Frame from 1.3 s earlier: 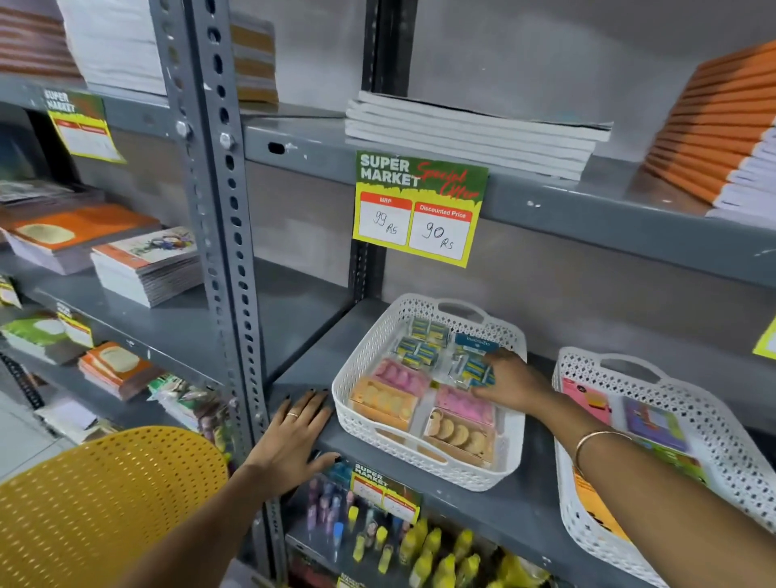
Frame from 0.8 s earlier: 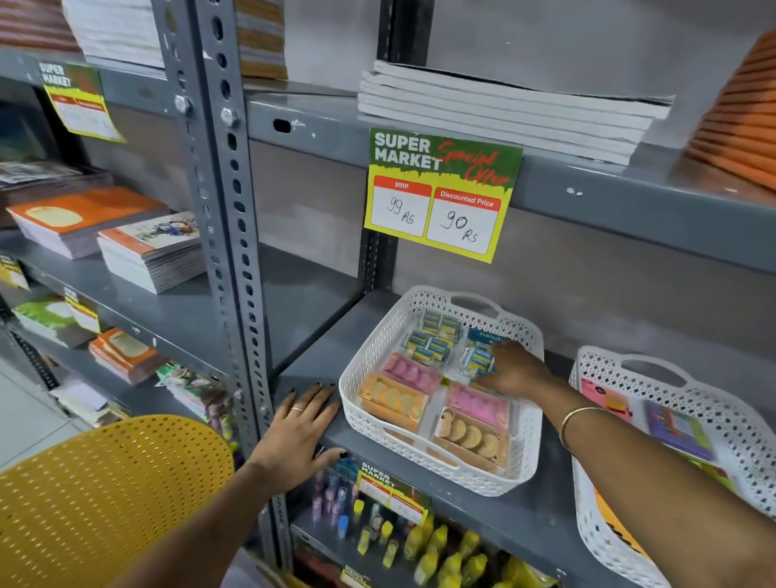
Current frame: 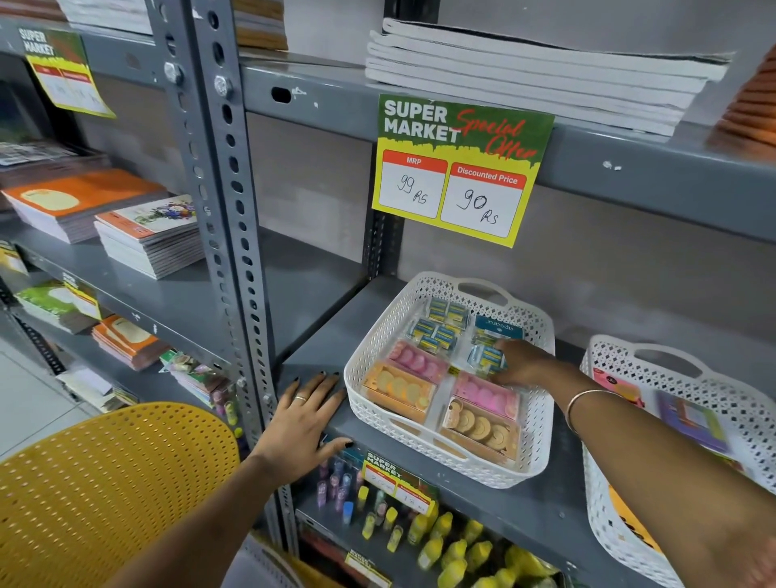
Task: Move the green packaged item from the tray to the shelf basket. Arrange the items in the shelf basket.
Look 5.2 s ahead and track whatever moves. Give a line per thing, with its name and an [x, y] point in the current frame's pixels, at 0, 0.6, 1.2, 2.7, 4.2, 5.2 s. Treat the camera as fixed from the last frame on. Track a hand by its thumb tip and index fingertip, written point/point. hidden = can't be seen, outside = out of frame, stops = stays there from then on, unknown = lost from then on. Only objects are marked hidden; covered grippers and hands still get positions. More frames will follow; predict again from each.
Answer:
left hand: [353, 434]/[340, 389] [350, 356]/[352, 324] [421, 344]/[436, 323] [408, 404]/[422, 374] [643, 533]/[633, 489] outside
right hand: [487, 381]/[491, 363] [494, 386]/[487, 357] [499, 381]/[487, 346] [472, 437]/[469, 411] [753, 585]/[733, 530] outside

